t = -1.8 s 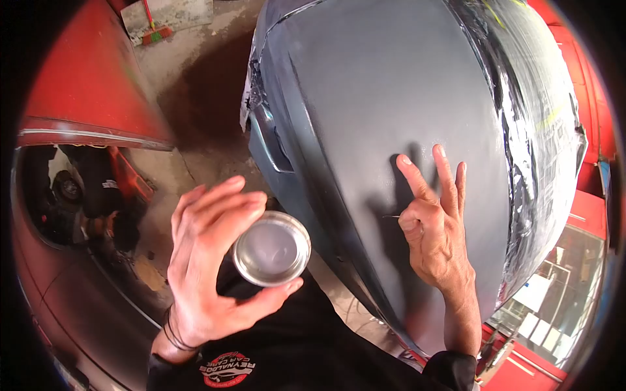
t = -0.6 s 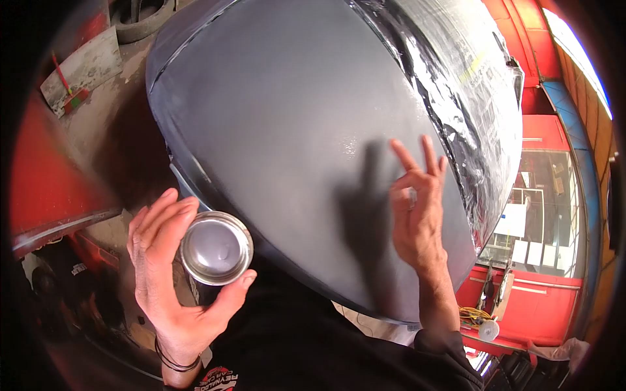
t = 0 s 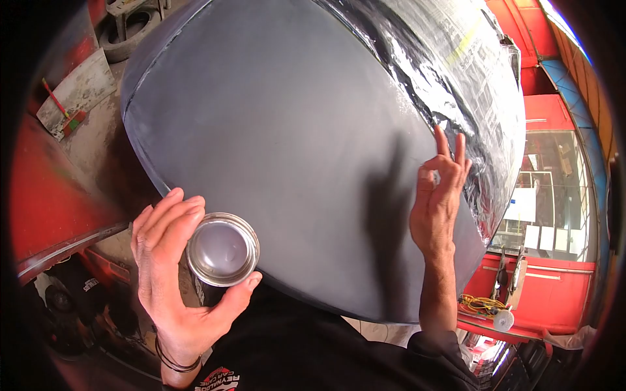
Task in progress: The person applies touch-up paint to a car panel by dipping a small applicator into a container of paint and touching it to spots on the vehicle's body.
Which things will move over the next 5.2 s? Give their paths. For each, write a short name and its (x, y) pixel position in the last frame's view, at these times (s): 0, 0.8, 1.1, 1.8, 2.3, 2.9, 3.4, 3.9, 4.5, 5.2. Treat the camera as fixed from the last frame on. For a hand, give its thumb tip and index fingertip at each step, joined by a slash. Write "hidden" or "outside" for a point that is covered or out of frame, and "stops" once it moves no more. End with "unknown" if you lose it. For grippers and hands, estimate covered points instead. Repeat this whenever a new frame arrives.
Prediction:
small round metal paint container: (222, 249) (340, 194) (343, 190) (308, 239) (301, 241) (299, 240) (295, 235) (293, 227) (282, 222) (199, 186)
thin paint applicator: (430, 174) (380, 192) (377, 197) (428, 143) (426, 143) (424, 143) (426, 143) (440, 148) (380, 182) (313, 196)
left hand: (243, 271)/(195, 206) (329, 222)/(342, 160) (332, 218)/(342, 156) (290, 268)/(304, 197) (283, 274)/(297, 196) (282, 273)/(295, 193) (278, 268)/(289, 190) (283, 256)/(285, 186) (279, 251)/(272, 179) (194, 222)/(196, 140)
right hand: (425, 166)/(425, 163) (382, 191)/(385, 189) (382, 196)/(385, 193) (423, 145)/(427, 140) (422, 145)/(425, 140) (421, 147)/(424, 140) (422, 144)/(426, 140) (436, 150)/(437, 145) (374, 187)/(379, 177) (312, 198)/(314, 188)

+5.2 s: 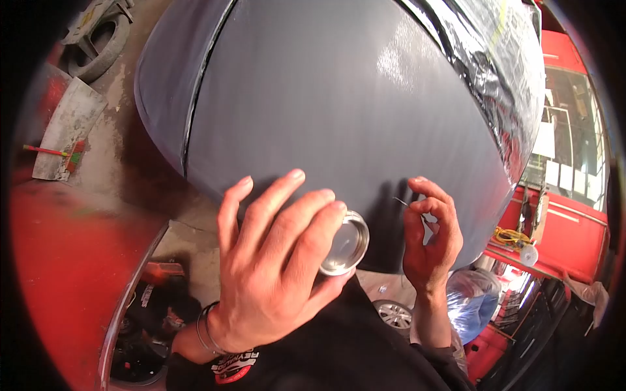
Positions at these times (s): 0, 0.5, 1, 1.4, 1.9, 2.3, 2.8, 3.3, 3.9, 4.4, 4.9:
small round metal paint container: (341, 242) (352, 225) (322, 232) (295, 267) (286, 274) (285, 274) (279, 273) (269, 268) (228, 244) (223, 236) (215, 256)
thin paint applicator: (413, 208) (395, 230) (420, 202) (403, 184) (400, 180) (396, 179) (398, 179) (415, 189) (266, 250) (261, 247) (289, 171)
left hand: (332, 263)/(335, 208) (337, 245)/(355, 193) (314, 250)/(316, 201) (284, 279)/(286, 242) (278, 285)/(274, 250) (279, 287)/(273, 250) (277, 285)/(266, 248) (272, 281)/(247, 242) (238, 261)/(199, 222) (235, 254)/(195, 211) (230, 273)/(187, 231)
right hand: (410, 207)/(416, 205) (393, 228)/(399, 225) (416, 200)/(421, 195) (398, 184)/(403, 181) (396, 181)/(401, 179) (393, 181)/(399, 178) (395, 180)/(402, 177) (410, 187)/(413, 183) (269, 245)/(257, 248) (268, 241)/(251, 242) (287, 172)/(283, 164)

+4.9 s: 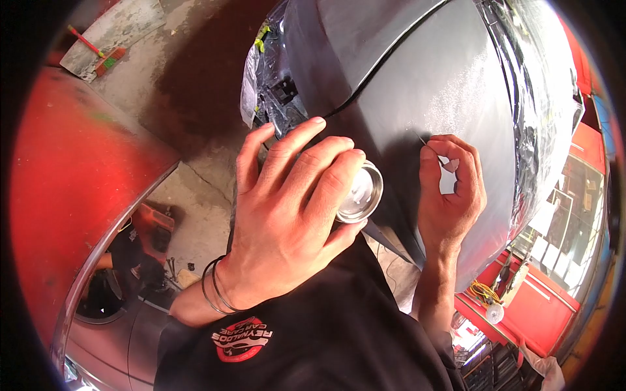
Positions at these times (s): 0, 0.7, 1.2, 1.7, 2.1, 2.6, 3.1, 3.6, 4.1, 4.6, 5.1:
small round metal paint container: (356, 192) (360, 192) (359, 189) (371, 181) (362, 182) (359, 189) (359, 188) (334, 202) (304, 198) (339, 179) (336, 181)
thin paint applicator: (432, 152) (426, 148) (433, 154) (398, 188) (430, 156) (427, 150) (431, 150) (404, 190) (365, 174) (371, 197) (404, 181)
left hand: (341, 216)/(359, 155) (345, 216)/(363, 155) (344, 212)/(358, 151) (352, 203)/(375, 145) (347, 205)/(366, 146) (345, 214)/(364, 151) (343, 214)/(361, 151) (327, 227)/(335, 168) (301, 222)/(296, 163) (327, 205)/(338, 145) (326, 205)/(337, 146)
right hand: (426, 151)/(433, 144) (422, 151)/(427, 145) (426, 154)/(434, 148) (391, 184)/(398, 179) (425, 158)/(432, 153) (422, 149)/(428, 144) (424, 150)/(430, 144) (400, 190)/(407, 188) (369, 176)/(370, 175) (368, 196)/(372, 192) (396, 180)/(402, 176)

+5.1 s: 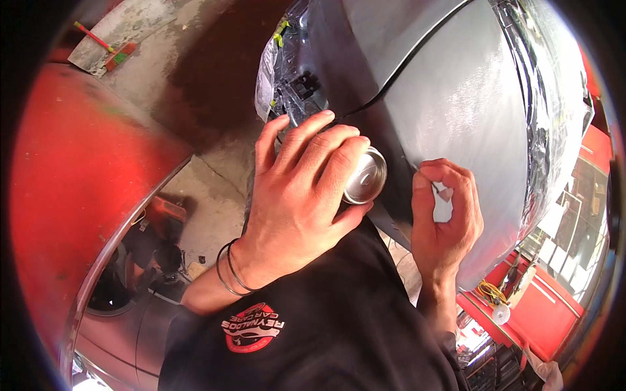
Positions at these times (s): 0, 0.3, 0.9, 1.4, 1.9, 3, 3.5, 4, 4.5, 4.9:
small round metal paint container: (363, 176) (352, 177) (348, 175) (354, 171) (360, 168) (358, 174) (354, 174) (385, 161) outside outside
thin paint applicator: (426, 178) (426, 159) (419, 154) (423, 155) (406, 179) (427, 154) (432, 157) (473, 200) (483, 168) (420, 74)
left hand: (351, 199)/(366, 142) (341, 202)/(355, 142) (340, 200)/(348, 140) unknown
right hand: (419, 177)/(426, 173) (418, 157)/(427, 153) (413, 154)/(421, 149) (415, 155)/(424, 150) (401, 176)/(407, 170) (417, 154)/(426, 150) (423, 158)/(431, 153) (466, 197)/(471, 198) (473, 166)/(482, 164) (427, 87)/(430, 70)

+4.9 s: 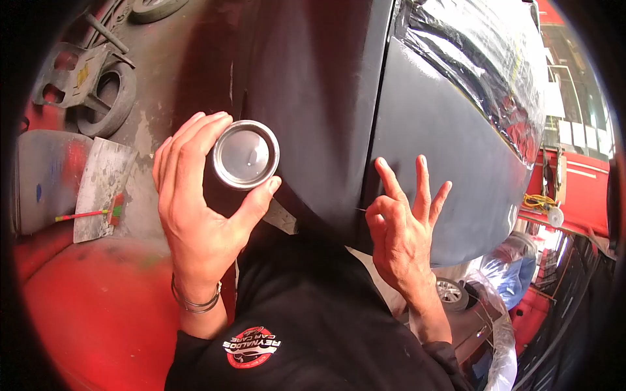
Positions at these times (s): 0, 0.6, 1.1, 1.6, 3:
small round metal paint container: (246, 154) (228, 163) (256, 188) (265, 194) (323, 181)
thin paint applicator: (372, 212) (378, 228) (379, 246) (363, 215) (401, 218)
left hand: (250, 176)/(225, 120) (242, 190)/(217, 127) (263, 215)/(255, 151) (266, 219)/(269, 153) (314, 208)/(336, 145)
right hand: (381, 213)/(377, 210) (380, 228)/(381, 226) (378, 245)/(384, 243) (365, 221)/(375, 216) (397, 219)/(408, 214)

